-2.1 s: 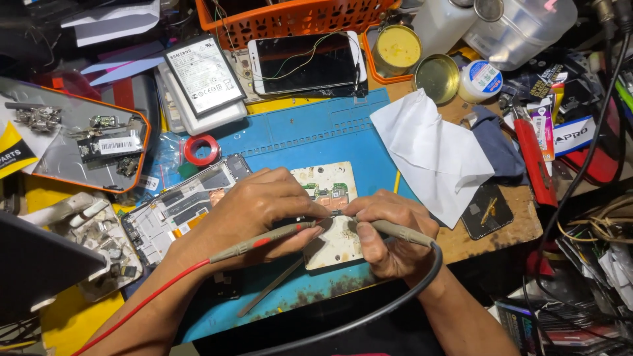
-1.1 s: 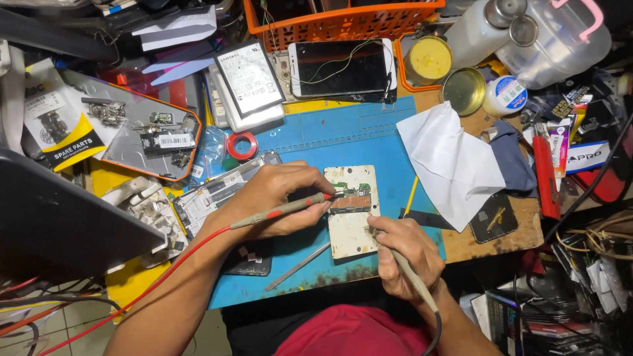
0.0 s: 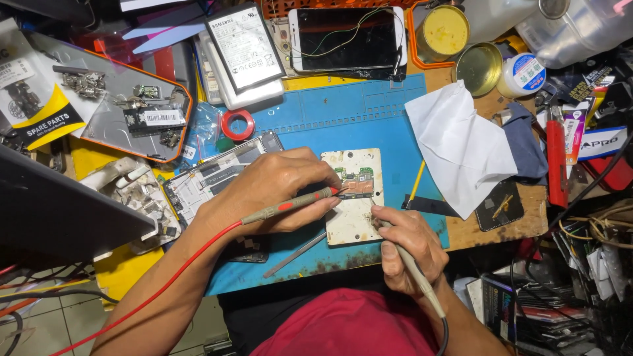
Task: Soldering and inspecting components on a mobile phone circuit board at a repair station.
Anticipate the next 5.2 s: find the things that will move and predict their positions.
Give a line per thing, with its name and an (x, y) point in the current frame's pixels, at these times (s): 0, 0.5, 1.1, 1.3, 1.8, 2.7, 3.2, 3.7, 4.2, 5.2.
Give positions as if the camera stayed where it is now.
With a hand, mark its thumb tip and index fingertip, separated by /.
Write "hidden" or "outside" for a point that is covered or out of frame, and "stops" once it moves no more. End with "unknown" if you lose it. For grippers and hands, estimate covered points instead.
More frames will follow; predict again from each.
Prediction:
multimeter probe with red lead: (289, 206) (291, 206) (294, 210) (296, 212) stops
left hand: (333, 201)/(334, 190) (336, 201)/(338, 190) (344, 204)/(344, 197) (345, 206)/(347, 198) (346, 207)/(344, 199) (349, 207)/(349, 197) (349, 208)/(348, 196) (349, 210)/(348, 197) (348, 209)/(345, 200) (345, 209)/(343, 201)

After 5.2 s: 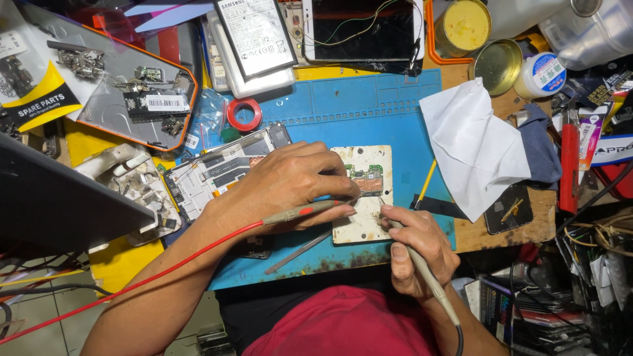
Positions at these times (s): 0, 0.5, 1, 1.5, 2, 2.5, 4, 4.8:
multimeter probe with red lead: (306, 211) (305, 210) (310, 214) (311, 214) (288, 198) stops
left hand: (355, 207)/(352, 199) (354, 207)/(352, 198) (360, 210)/(360, 195) (358, 210)/(363, 195) (334, 213)/(337, 205) (339, 207)/(342, 197) (327, 201)/(335, 195) (326, 201)/(333, 198)

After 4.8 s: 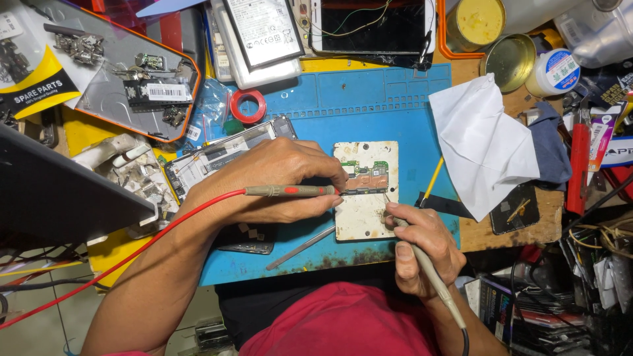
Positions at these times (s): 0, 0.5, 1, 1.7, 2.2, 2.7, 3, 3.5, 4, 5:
multimeter probe with red lead: (292, 191) (290, 190) (291, 191) (300, 197) (299, 196) (295, 197) (287, 193) (273, 201) (268, 346) hidden
multimeter probe with black lead: (430, 275) (431, 275) (431, 275) (433, 276) (432, 276) (429, 279) (428, 279) (432, 313) (346, 343) hidden
left hand: (332, 198)/(339, 195) (331, 198)/(338, 195) (336, 199)/(342, 195) (346, 202)/(347, 196) (344, 200)/(346, 194) (343, 198)/(350, 189) (342, 185)/(344, 178) (347, 182)/(348, 174) (323, 335)/(335, 325) (241, 340)/(238, 339)
right hand: (405, 242)/(402, 230) (404, 242)/(402, 230) (405, 243)/(403, 231) (405, 242)/(403, 231) (405, 243)/(402, 231) (404, 245)/(404, 232) (404, 243)/(408, 231) (409, 267)/(410, 256) (359, 331)/(346, 300) (377, 217)/(386, 185)

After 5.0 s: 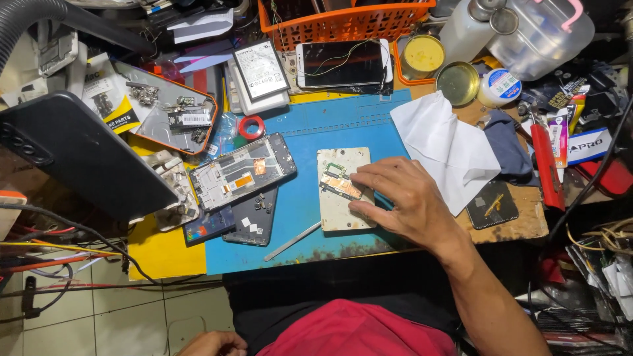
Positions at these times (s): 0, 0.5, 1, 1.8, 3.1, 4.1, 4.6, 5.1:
green phone circuit board: (341, 183) (362, 162) (353, 165) (353, 187) (348, 178) (345, 181) (348, 179) (352, 180)
white tissue: (445, 148) (445, 148) (445, 148) (445, 148) (440, 145) (488, 136) stops
pink and yellow toothbrush: hidden hidden hidden hidden hidden outside outside (380, 179)
left hand: (248, 348)/(246, 350) (329, 143)/(326, 127) (343, 160)/(349, 151) (348, 173)/(360, 144) (341, 180)/(355, 158) (341, 188)/(353, 166) (343, 184)/(353, 164) (344, 195)/(351, 162)
right hand: (350, 206)/(353, 177) (378, 177)/(375, 177) (386, 159)/(378, 151) (364, 173)/(367, 183) (453, 170)/(481, 139) outside outside (393, 192)/(380, 175)

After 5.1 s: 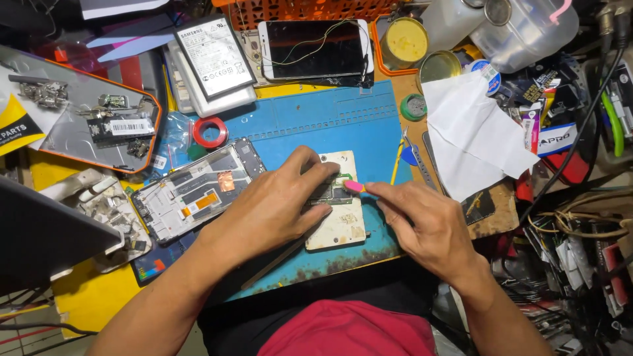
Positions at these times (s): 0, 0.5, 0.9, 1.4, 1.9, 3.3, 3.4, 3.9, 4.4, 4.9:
pink and yellow toothbrush: (368, 190) (360, 193) (361, 201) (360, 198) (407, 180) (352, 214) (371, 190) (399, 182) (394, 185) (391, 185)
left hand: (328, 209)/(334, 170) (327, 205)/(331, 179) (325, 206)/(332, 182) (325, 207)/(334, 181) (321, 207)/(333, 178) (328, 210)/(329, 180) (327, 213)/(327, 177) (330, 198)/(330, 176) (326, 185)/(328, 171) (326, 190)/(332, 179)
right hand: (382, 203)/(369, 186) (378, 204)/(359, 187) (384, 211)/(362, 199) (389, 203)/(359, 192) (418, 194)/(410, 178) (377, 221)/(348, 207) (392, 208)/(373, 187) (405, 193)/(406, 179) (400, 194)/(400, 180) (399, 195)/(398, 181)

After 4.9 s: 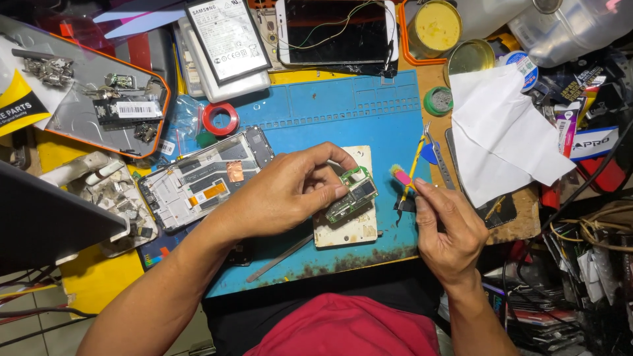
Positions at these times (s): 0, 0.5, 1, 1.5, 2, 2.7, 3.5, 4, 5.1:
green phone circuit board: (351, 196) (352, 200) (349, 193) (350, 195) (353, 192) (356, 192) (329, 185) (322, 184) (321, 186)
pink and yellow toothbrush: (412, 185) (412, 185) (410, 185) (410, 185) (410, 184) (380, 195) (409, 182) stops
left hand: (343, 187)/(350, 176) (348, 195)/(360, 180) (348, 193)/(366, 161) (349, 191)/(365, 167) (350, 194)/(366, 164) (346, 203)/(372, 166) (328, 198)/(334, 166) (323, 192)/(329, 173) (320, 193)/(327, 177)
right hand: (420, 195)/(420, 181) (418, 195)/(418, 181) (418, 194)/(417, 180) (418, 196)/(417, 180) (418, 195)/(417, 181) (389, 212)/(389, 193) (541, 167)/(538, 146) outside/(612, 129) outside

